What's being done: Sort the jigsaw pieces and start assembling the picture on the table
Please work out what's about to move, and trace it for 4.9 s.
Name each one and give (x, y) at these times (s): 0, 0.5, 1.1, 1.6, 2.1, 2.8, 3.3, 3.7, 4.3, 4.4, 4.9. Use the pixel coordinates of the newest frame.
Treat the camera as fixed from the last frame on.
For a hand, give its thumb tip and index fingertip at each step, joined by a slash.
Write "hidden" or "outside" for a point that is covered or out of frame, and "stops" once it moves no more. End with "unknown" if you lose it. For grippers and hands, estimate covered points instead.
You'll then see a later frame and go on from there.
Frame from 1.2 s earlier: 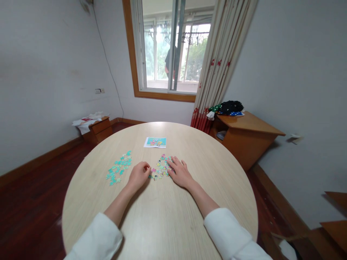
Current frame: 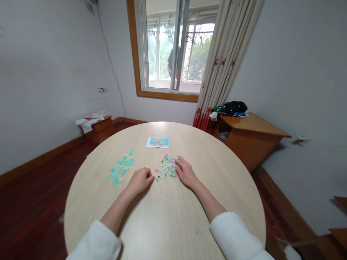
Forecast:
left hand: (153, 176)/(151, 180) (152, 179)/(153, 176) (151, 179)/(153, 178) (151, 179)/(152, 177) (150, 179)/(152, 178) (148, 178)/(151, 178) (150, 181)/(150, 178) (148, 181)/(150, 179) stops
right hand: (176, 166)/(173, 160) (176, 165)/(173, 160) (177, 165)/(174, 161) (177, 165)/(174, 161) (177, 165)/(174, 161) (176, 166)/(173, 162) (177, 167)/(173, 162) (178, 166)/(173, 162) (171, 175)/(168, 171) (170, 178)/(165, 172) (168, 181)/(166, 181)

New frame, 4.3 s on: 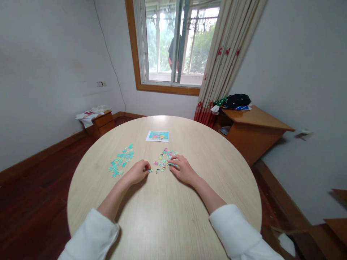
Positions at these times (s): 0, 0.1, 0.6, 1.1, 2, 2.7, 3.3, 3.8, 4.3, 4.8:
teal jigsaw piece: (151, 171) (151, 171) (150, 171) (152, 173) (151, 175) (152, 176) (159, 177) (165, 179) stops
green and black jigsaw piece: (157, 171) (157, 171) (157, 171) (157, 171) (160, 176) (160, 175) (164, 169) (166, 167) (166, 168) (162, 170)
left hand: (148, 172)/(150, 171) (146, 171)/(151, 171) (146, 172)/(153, 173) (150, 172)/(154, 173) (148, 175)/(154, 175) (150, 176)/(152, 174) (156, 177)/(158, 175) (164, 179)/(164, 178) (160, 172)/(165, 170) (159, 172)/(161, 173)
right hand: (171, 167)/(167, 164) (169, 170)/(164, 164) (167, 173)/(165, 173) (162, 174)/(158, 170) (163, 174)/(158, 174) (161, 176)/(159, 173) (166, 168)/(165, 166) (172, 168)/(170, 164) (169, 171)/(168, 168) (169, 172)/(172, 170)

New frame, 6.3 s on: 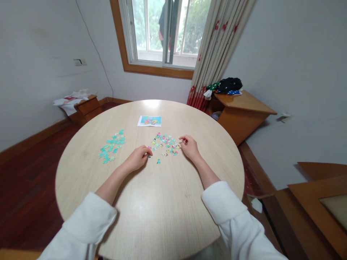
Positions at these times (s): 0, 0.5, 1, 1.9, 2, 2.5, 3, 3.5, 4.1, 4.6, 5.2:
left hand: (146, 155)/(152, 157) (140, 143)/(138, 144) (130, 140)/(124, 142) (120, 136)/(117, 139) (120, 135)/(117, 140) (122, 133)/(121, 141) (122, 134)/(121, 141) (123, 134)/(121, 141) (123, 134)/(121, 141) (125, 140)/(120, 142) (127, 140)/(123, 140)
right hand: (184, 144)/(179, 140) (183, 143)/(179, 140) (184, 144)/(181, 141) (186, 138)/(187, 134) (186, 139)/(186, 132) (184, 139)/(185, 132) stops

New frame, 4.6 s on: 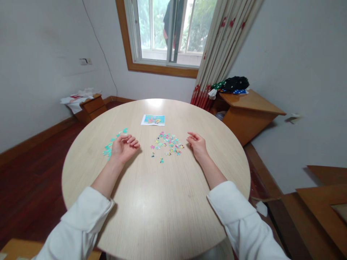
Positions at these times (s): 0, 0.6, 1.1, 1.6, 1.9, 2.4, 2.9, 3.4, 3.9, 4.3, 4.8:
jigsaw piece with cartoon eye: (168, 153) (168, 153) (168, 153) (168, 153) (168, 153) (168, 153) (169, 153) (168, 153) (174, 143) (182, 141) (175, 142)
left hand: (129, 138)/(124, 140) (131, 138)/(127, 138) (135, 141)/(127, 142) (135, 142)/(127, 141) (135, 143)/(127, 141) (136, 145)/(128, 141) unknown
right hand: (187, 139)/(188, 133) (187, 139)/(188, 133) (187, 139)/(188, 133) (187, 139)/(188, 133) (187, 139)/(187, 133) (169, 152)/(167, 150) (169, 154)/(169, 154) (169, 154)/(169, 153) (174, 145)/(172, 142) (181, 137)/(182, 137) (173, 143)/(173, 141)

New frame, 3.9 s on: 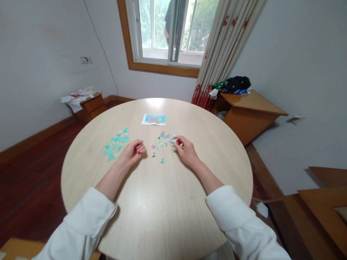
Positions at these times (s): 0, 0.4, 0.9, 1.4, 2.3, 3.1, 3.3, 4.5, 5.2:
teal jigsaw piece: (163, 160) (163, 160) (163, 161) (160, 154) (157, 149) hidden hidden hidden hidden
jigsaw piece with cartoon eye: (175, 143) (183, 141) (176, 142) (173, 146) (166, 171) (166, 170) (166, 170) (166, 169) (166, 161)
yellow jigsaw piece: hidden hidden hidden hidden hidden hidden hidden (145, 148) (156, 152)
left hand: (143, 142)/(134, 145) (142, 142)/(134, 144) (160, 163)/(163, 165) (157, 163)/(160, 164) (154, 156)/(159, 156) (154, 146)/(156, 142) (155, 147)/(157, 142) (146, 148)/(145, 149) (158, 154)/(155, 152)
right hand: (175, 145)/(173, 142) (182, 137)/(184, 137) (175, 143)/(175, 142) (172, 146)/(173, 145) (165, 170)/(165, 171) (162, 158)/(166, 158) (161, 159)/(166, 159) (166, 176)/(162, 166) (167, 165)/(164, 162)

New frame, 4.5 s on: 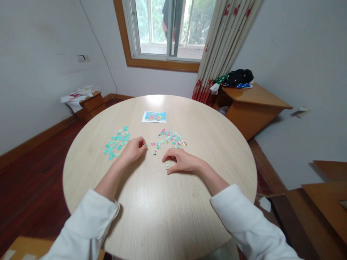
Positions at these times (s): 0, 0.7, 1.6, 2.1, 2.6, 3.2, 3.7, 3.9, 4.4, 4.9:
jigsaw piece with cartoon eye: (168, 168) (167, 159) (169, 157) (167, 157) (166, 159) (164, 159) (163, 126) (165, 114) (164, 92) (163, 83)
yellow jigsaw piece: (146, 146) (156, 150) (155, 147) (147, 136) (153, 125) (147, 109) (146, 105) (146, 104) (143, 90) (151, 87)
left hand: (146, 147)/(145, 147) (159, 152)/(156, 150) (157, 148)/(155, 146) (149, 135)/(146, 134) (155, 124)/(152, 123) (147, 109)/(146, 105) (147, 106)/(146, 103) (147, 103)/(145, 101) (146, 89)/(142, 89) (155, 86)/(149, 84)
right hand: (167, 174)/(164, 164) (168, 163)/(166, 160) (170, 159)/(167, 157) (168, 159)/(166, 158) (168, 160)/(163, 160) (165, 161)/(162, 155) (163, 128)/(161, 127) (163, 114)/(161, 114) (163, 94)/(160, 85) (160, 87)/(158, 73)

